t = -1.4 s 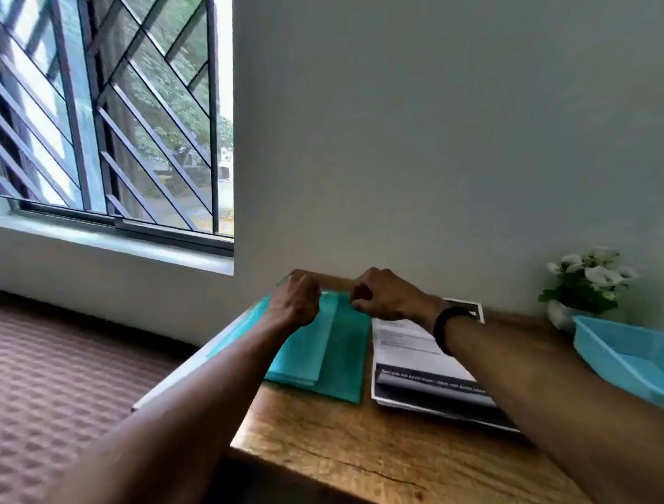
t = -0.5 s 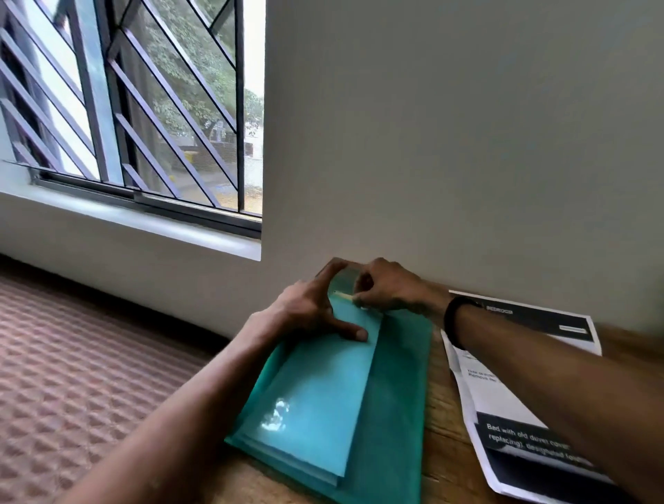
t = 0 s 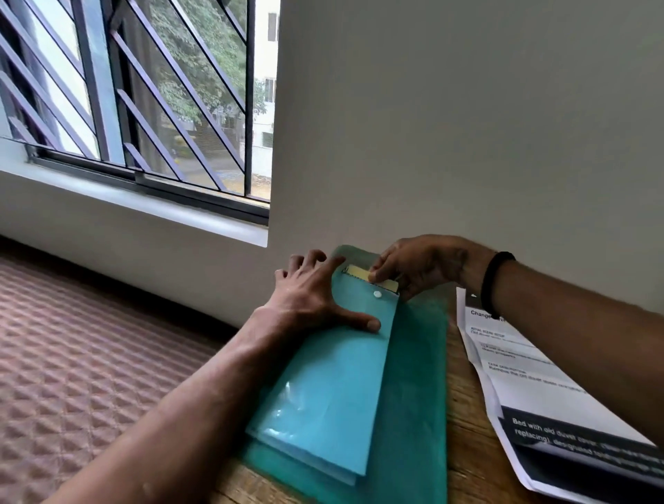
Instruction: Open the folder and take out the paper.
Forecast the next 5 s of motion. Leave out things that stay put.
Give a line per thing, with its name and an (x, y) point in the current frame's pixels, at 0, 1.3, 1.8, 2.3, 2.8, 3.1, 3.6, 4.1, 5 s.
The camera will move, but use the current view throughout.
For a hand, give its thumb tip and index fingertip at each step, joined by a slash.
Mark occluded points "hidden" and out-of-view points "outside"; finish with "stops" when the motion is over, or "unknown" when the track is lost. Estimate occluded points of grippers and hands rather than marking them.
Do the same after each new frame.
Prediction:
teal plastic folder: (348, 400) (287, 403) (302, 365) stops
printed sheet numbered 2703: (555, 395) (555, 395) (564, 379) (577, 385) (588, 382) (586, 383) (576, 349) (598, 370) (587, 375)
white envelope with yellow flap: (332, 374) (388, 300) stops
left hand: (378, 324)/(348, 257) (476, 355)/(431, 303) (499, 309)/(486, 305) (500, 310)/(499, 300) (502, 292)/(506, 295) (523, 298)/(503, 295) (518, 255)/(517, 262) (537, 287)/(525, 290) (500, 310)/(513, 305)
right hand: (373, 283)/(369, 284) (612, 370)/(579, 341) (634, 426)/(601, 380) outside outside outside outside outside (655, 364)/outside

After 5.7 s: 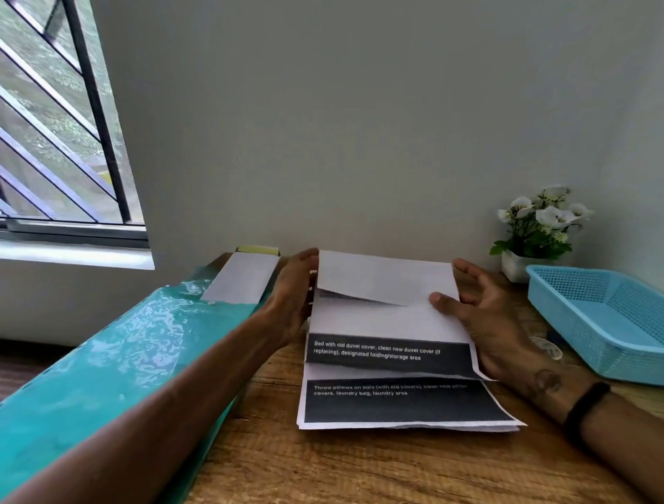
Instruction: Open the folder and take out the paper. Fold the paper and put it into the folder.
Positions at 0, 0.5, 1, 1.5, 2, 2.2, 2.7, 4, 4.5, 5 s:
printed sheet numbered 2703: (388, 317) (385, 296) (385, 300) (376, 293) (388, 282) (389, 271) (375, 283) (386, 335) (378, 342) (382, 338)
white envelope with yellow flap: (234, 293) (234, 293) (234, 293) (234, 293) (234, 293) (234, 293) (234, 293) (248, 272) (243, 267) (238, 262)
left hand: (320, 258)/(336, 262) (337, 281)/(336, 275) (330, 276)/(340, 271) (320, 268)/(330, 254) (332, 268)/(333, 270) (315, 244)/(331, 269) (332, 272)/(314, 247) (276, 270)/(237, 263) (273, 271)/(220, 237) (271, 264)/(206, 233)
right hand: (432, 295)/(453, 262) (438, 293)/(450, 269) (450, 288)/(439, 277) (423, 292)/(441, 261) (434, 292)/(449, 267) (436, 293)/(443, 273) (450, 274)/(433, 269) (411, 310)/(422, 288) (403, 325)/(416, 296) (397, 298)/(409, 279)

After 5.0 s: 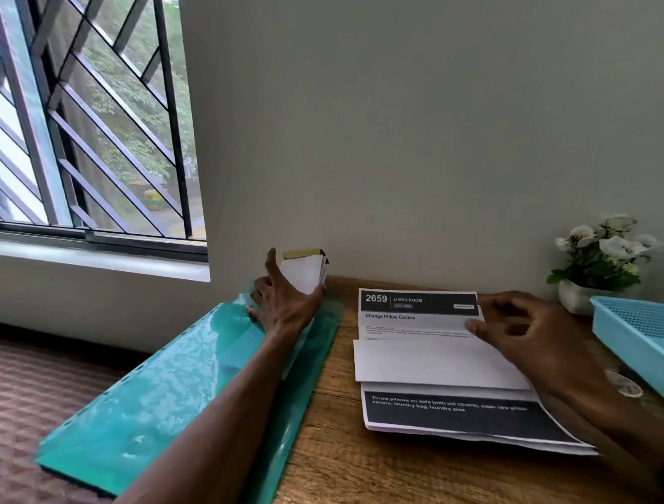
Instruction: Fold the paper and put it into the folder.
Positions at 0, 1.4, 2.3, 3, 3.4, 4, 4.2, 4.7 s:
printed sheet numbered 2703: (438, 363) (438, 363) (438, 363) (438, 363) (426, 353) (450, 355) (475, 330) (483, 296)
white envelope with yellow flap: (303, 279) (287, 291) (332, 200) (353, 283) (350, 290) (345, 284) (321, 287) (323, 298)
left hand: (327, 282)/(270, 250) (267, 273)/(268, 270) (328, 247)/(290, 222) (376, 302)/(371, 243) (372, 314)/(362, 248) (375, 290)/(350, 255) (350, 252)/(331, 265) (355, 250)/(334, 279)
right hand: (460, 321)/(471, 304) (312, 265)/(320, 247) (403, 169)/(406, 164) (456, 310)/(456, 310) (472, 393)/(455, 338) (483, 343)/(477, 326) (526, 314)/(516, 302) (524, 304)/(524, 286)

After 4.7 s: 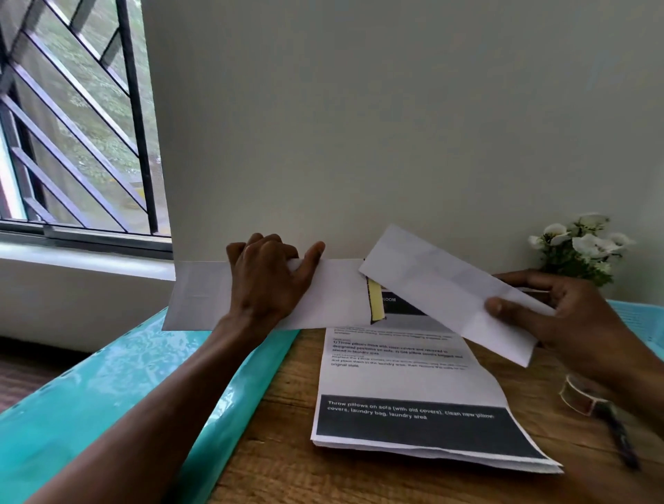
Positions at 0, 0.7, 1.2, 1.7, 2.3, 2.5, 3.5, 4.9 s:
printed sheet numbered 2703: (454, 294) (451, 307) (451, 317) (448, 325) (468, 338) (473, 354) (503, 382) (505, 384)
white envelope with yellow flap: (275, 295) (276, 298) (283, 303) (287, 310) (294, 306) (300, 292) (318, 300) (311, 316)
left hand: (317, 244)/(295, 276) (309, 239)/(291, 281) (349, 267)/(322, 275) (364, 336)/(357, 252) (381, 340)/(374, 256) (378, 335)/(373, 254) (395, 349)/(393, 253) (394, 358)/(408, 278)
right hand: (492, 302)/(492, 282) (481, 315)/(478, 297) (477, 323)/(472, 303) (480, 327)/(468, 287) (481, 325)/(465, 307) (480, 331)/(457, 311) (472, 320)/(461, 300) (466, 326)/(466, 293)

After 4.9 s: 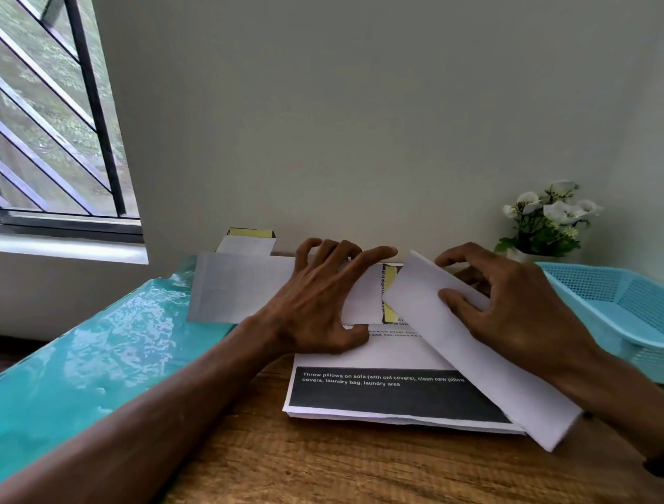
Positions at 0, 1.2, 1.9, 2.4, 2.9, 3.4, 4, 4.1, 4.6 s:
printed sheet numbered 2703: (477, 348) (504, 344) (453, 343) (424, 318) (420, 306) (417, 305) (421, 264) (423, 254) (424, 270)
white envelope with yellow flap: (285, 291) (286, 303) (287, 303) (284, 302) (297, 304) (299, 305) (264, 273) (258, 268) (253, 272)
left hand: (370, 328)/(383, 248) (385, 336)/(389, 256) (373, 336)/(392, 280) (364, 328)/(383, 291) (374, 321)/(395, 273) (386, 323)/(405, 259) (353, 288)/(353, 204) (351, 281)/(344, 196) (343, 290)/(345, 209)
right hand: (438, 293)/(439, 260) (432, 304)/(408, 276) (440, 367)/(401, 331) (436, 319)/(407, 307) (462, 313)/(417, 288) (471, 354)/(423, 285) (443, 268)/(483, 187) (474, 239)/(518, 185) (490, 262)/(485, 246)

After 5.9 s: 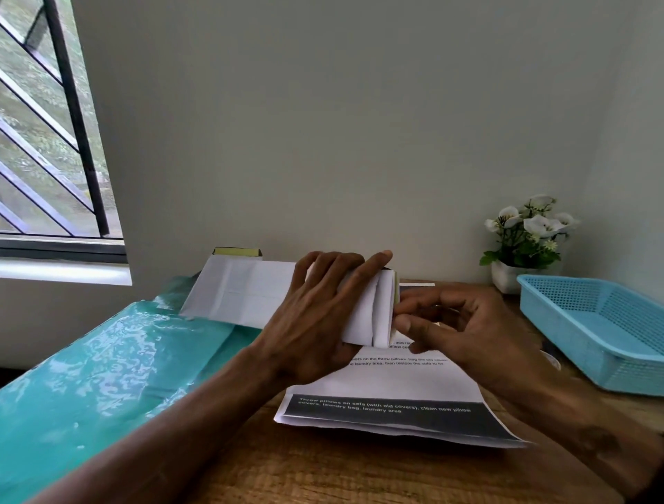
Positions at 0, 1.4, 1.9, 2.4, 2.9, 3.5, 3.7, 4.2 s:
white envelope with yellow flap: (282, 296) (316, 295) (379, 269) (424, 441) (441, 442) (391, 425) (393, 428) (403, 360)
left hand: (363, 332)/(377, 252) (387, 332)/(405, 247) (254, 193)/(291, 215) (390, 315)/(393, 303) (397, 316)/(401, 305) (363, 300)/(370, 311) (369, 308)/(372, 310) (351, 277)/(346, 275)
right hand: (400, 322)/(396, 312) (396, 321)/(388, 298) (467, 289)/(469, 259) (424, 321)/(409, 309) (428, 309)/(422, 296) (411, 308)/(412, 291) (419, 313)/(420, 303) (409, 278)/(412, 273)

